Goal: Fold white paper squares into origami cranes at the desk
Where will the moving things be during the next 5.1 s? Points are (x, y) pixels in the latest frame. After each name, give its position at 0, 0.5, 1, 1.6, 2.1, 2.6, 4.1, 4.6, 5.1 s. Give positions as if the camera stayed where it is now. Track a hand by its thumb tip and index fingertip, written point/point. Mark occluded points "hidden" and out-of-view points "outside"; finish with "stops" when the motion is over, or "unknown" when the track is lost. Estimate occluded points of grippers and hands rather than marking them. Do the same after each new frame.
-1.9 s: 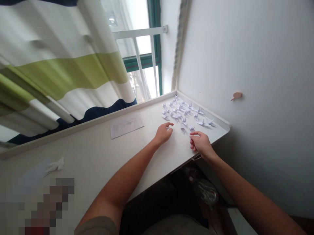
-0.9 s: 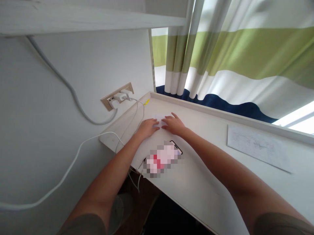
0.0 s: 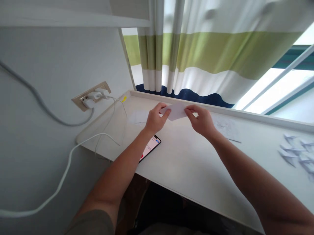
white paper square: (176, 112) (219, 134) (218, 140) (217, 147) (220, 148) (222, 150) (220, 152) (222, 150) (221, 148)
left hand: (170, 110)/(168, 110) (218, 135)/(211, 135) (216, 137)/(208, 136) (214, 141)/(214, 140) (220, 144)/(213, 137) (225, 145)/(220, 135) (226, 146)/(215, 147) (228, 150)/(217, 153) (226, 149)/(215, 151)
right hand: (185, 111)/(183, 112) (229, 137)/(228, 139) (229, 140)/(229, 142) (229, 149)/(221, 144) (227, 150)/(222, 145) (225, 149)/(222, 148) (233, 146)/(227, 152) (235, 144)/(229, 152) (230, 145)/(225, 154)

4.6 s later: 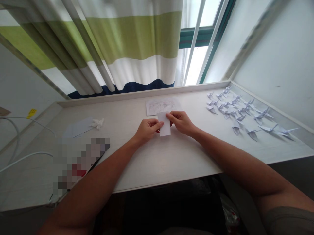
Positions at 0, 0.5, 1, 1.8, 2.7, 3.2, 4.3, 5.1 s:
white paper square: (164, 124) (164, 122) (163, 122) (159, 119) (160, 121) (164, 126) (159, 116) (161, 117)
left hand: (166, 122)/(162, 129) (165, 122)/(161, 128) (164, 120)/(160, 126) (161, 116)/(157, 124) (162, 118)/(157, 127) (165, 123)/(157, 131) (160, 116)/(159, 119) (158, 114)/(151, 120)
right hand: (165, 114)/(170, 124) (164, 116)/(169, 127) (162, 119)/(167, 130) (160, 123)/(167, 133) (162, 124)/(171, 134) (165, 118)/(171, 131) (160, 123)/(159, 119) (168, 119)/(167, 117)

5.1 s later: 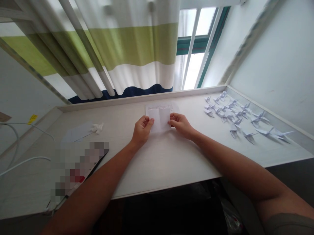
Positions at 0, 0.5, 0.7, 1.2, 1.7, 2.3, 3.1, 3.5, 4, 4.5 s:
white paper square: (159, 121) (161, 123) (160, 124) (161, 125) (164, 129) (163, 128) (166, 132) (167, 133) (165, 131) (164, 130)
left hand: (157, 118)/(151, 124) (161, 124)/(159, 121) (157, 124)/(157, 120) (159, 124)/(155, 117) (162, 127)/(160, 125) (161, 123)/(160, 126) (164, 127)/(161, 130) (164, 127)/(160, 132) (165, 125)/(160, 130) (162, 123)/(160, 127)
right hand: (167, 123)/(165, 121) (164, 123)/(163, 124) (165, 122)/(162, 120) (164, 124)/(168, 121) (163, 126)/(163, 126) (163, 124)/(166, 125) (164, 121)/(164, 126) (164, 121)/(167, 128) (163, 122)/(168, 130) (162, 123)/(168, 131)

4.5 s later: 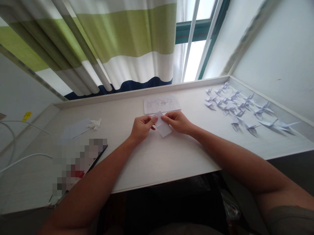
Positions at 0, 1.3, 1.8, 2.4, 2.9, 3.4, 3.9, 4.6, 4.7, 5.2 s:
white paper square: (162, 124) (159, 119) (157, 115) (156, 114) (156, 114) (157, 114) (157, 115) (159, 118) (160, 119) (163, 123)
left hand: (160, 117)/(159, 122) (155, 112)/(154, 118) (157, 112)/(157, 118) (161, 118)/(160, 120) (164, 120)/(162, 124) (163, 120)/(163, 126) (162, 119)/(160, 121) (161, 118)/(157, 124) (162, 118)/(157, 125) (163, 121)/(160, 126)

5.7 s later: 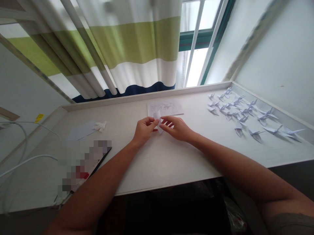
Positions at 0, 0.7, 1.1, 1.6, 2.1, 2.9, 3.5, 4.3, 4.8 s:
left hand: (162, 119)/(158, 124) (160, 118)/(156, 120) (161, 121)/(154, 126) (161, 123)/(157, 118) (161, 121)/(157, 121) (161, 123)/(158, 121) (162, 121)/(159, 117) (168, 131)/(166, 119) (169, 128)/(169, 125)
right hand: (159, 126)/(159, 121) (164, 117)/(164, 120) (159, 128)/(159, 120) (167, 116)/(166, 116) (166, 119)/(165, 119) (165, 119)/(167, 119) (162, 121)/(165, 119) (163, 128)/(158, 120) (165, 116)/(171, 124)

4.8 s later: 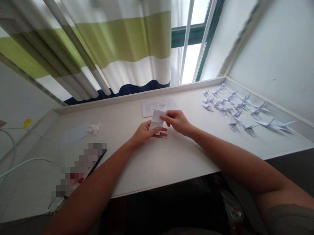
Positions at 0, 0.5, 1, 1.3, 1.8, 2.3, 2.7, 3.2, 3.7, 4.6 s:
white paper square: (157, 122) (157, 122) (156, 120) (154, 119) (158, 117) (157, 121) (156, 120) (156, 124) (158, 126) (161, 132)
left hand: (163, 127)/(164, 124) (165, 132)/(164, 126) (163, 126)/(159, 120) (159, 122)/(157, 119) (164, 126)/(157, 116) (154, 122)/(153, 118) (154, 121)/(153, 118) (148, 121)/(152, 121) (158, 126)/(154, 119) (162, 126)/(161, 122)
right hand: (159, 115)/(165, 123) (161, 112)/(168, 124) (159, 114)/(163, 122) (157, 120)/(161, 121) (158, 117)/(159, 119) (161, 118)/(162, 115) (160, 119)/(160, 117) (162, 118)/(161, 118) (159, 121)/(158, 118) (157, 120)/(156, 120)

